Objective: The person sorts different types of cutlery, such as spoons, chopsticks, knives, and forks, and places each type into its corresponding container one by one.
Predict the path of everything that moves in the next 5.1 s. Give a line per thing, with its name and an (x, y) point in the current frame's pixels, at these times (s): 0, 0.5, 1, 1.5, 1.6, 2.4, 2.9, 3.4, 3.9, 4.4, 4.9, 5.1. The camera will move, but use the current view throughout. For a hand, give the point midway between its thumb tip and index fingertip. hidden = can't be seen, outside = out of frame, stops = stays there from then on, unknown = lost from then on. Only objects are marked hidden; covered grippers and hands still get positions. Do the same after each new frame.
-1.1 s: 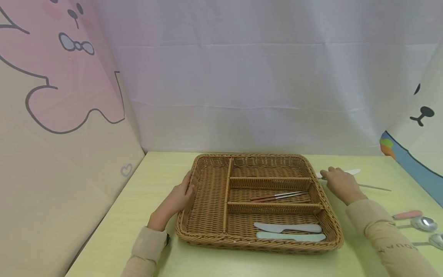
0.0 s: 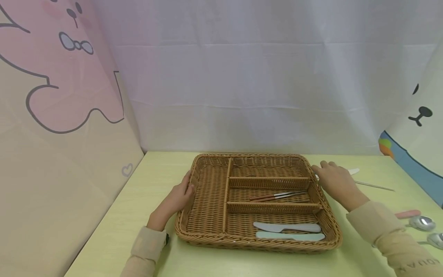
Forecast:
metal chopstick: (359, 183) (341, 182) (322, 183) (306, 185) (302, 185) (283, 194) (281, 197) (279, 200) (279, 201) hidden hidden hidden
right hand: (317, 175) (301, 175) (283, 180) (270, 187) (267, 188) (255, 199) (252, 202) (251, 201) (252, 199) (257, 194) (271, 182) (280, 176)

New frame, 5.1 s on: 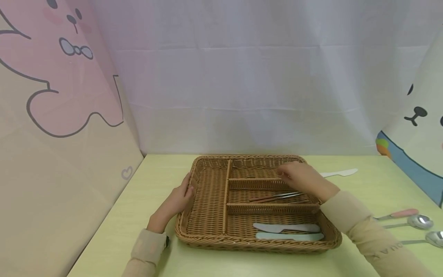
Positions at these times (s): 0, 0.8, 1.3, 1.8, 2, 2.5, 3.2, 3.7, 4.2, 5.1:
white plastic knife: (336, 173) (336, 173) (336, 173) (337, 172) (337, 173) (337, 172) (339, 177) (343, 177) (347, 178) (352, 181)
right hand: (279, 177) (312, 170) (319, 174) (319, 175) (319, 176) (319, 178) (318, 180) (318, 178) (323, 178) (323, 176)

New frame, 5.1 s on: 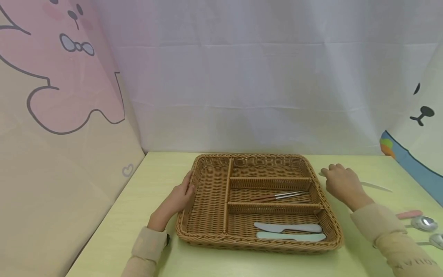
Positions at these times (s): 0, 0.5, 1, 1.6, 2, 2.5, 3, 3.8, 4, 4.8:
white plastic knife: (357, 182) (352, 183) (332, 186) (305, 198) (291, 208) (285, 222) (283, 226) (281, 221) (279, 218) (278, 218)
right hand: (325, 176) (318, 179) (299, 183) (274, 198) (260, 209) (259, 228) (257, 234) (261, 230) (265, 225) (294, 204)

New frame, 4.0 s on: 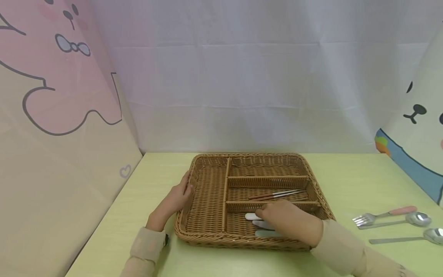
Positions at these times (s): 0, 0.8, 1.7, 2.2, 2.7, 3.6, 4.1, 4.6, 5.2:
pink-handled fork: (386, 214) (386, 214) (386, 214) (386, 214) (385, 213) (385, 211) (383, 209) (381, 207) (376, 204)
right hand: (264, 223) (292, 202) (346, 204) (370, 209) unknown

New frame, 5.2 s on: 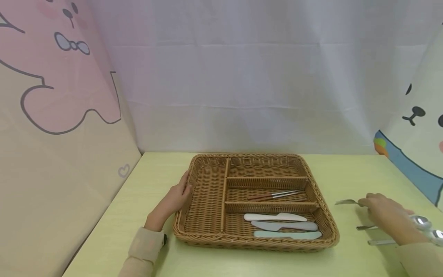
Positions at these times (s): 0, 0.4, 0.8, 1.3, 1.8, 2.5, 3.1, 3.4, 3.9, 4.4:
pink-handled fork: (374, 205) (367, 195) (350, 180) (315, 169) (294, 166) (281, 169) (271, 171) (270, 175) (266, 177) (251, 176)
right hand: (366, 208) (357, 198) (340, 181) (307, 174) (286, 170) unknown

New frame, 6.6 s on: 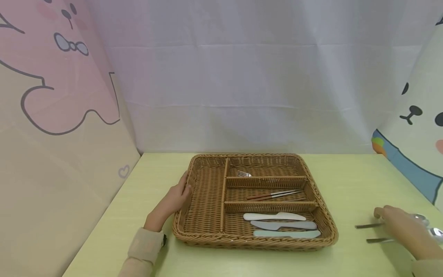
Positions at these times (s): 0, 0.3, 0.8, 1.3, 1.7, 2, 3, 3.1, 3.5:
steel spoon: (393, 223) (394, 223) (393, 223) (391, 221) (388, 219) (385, 215) (357, 191) (352, 189) (332, 181)
right hand: (380, 222) (383, 226) (377, 225) (378, 226) (375, 222) (372, 218) (346, 193) (342, 191) (322, 186)

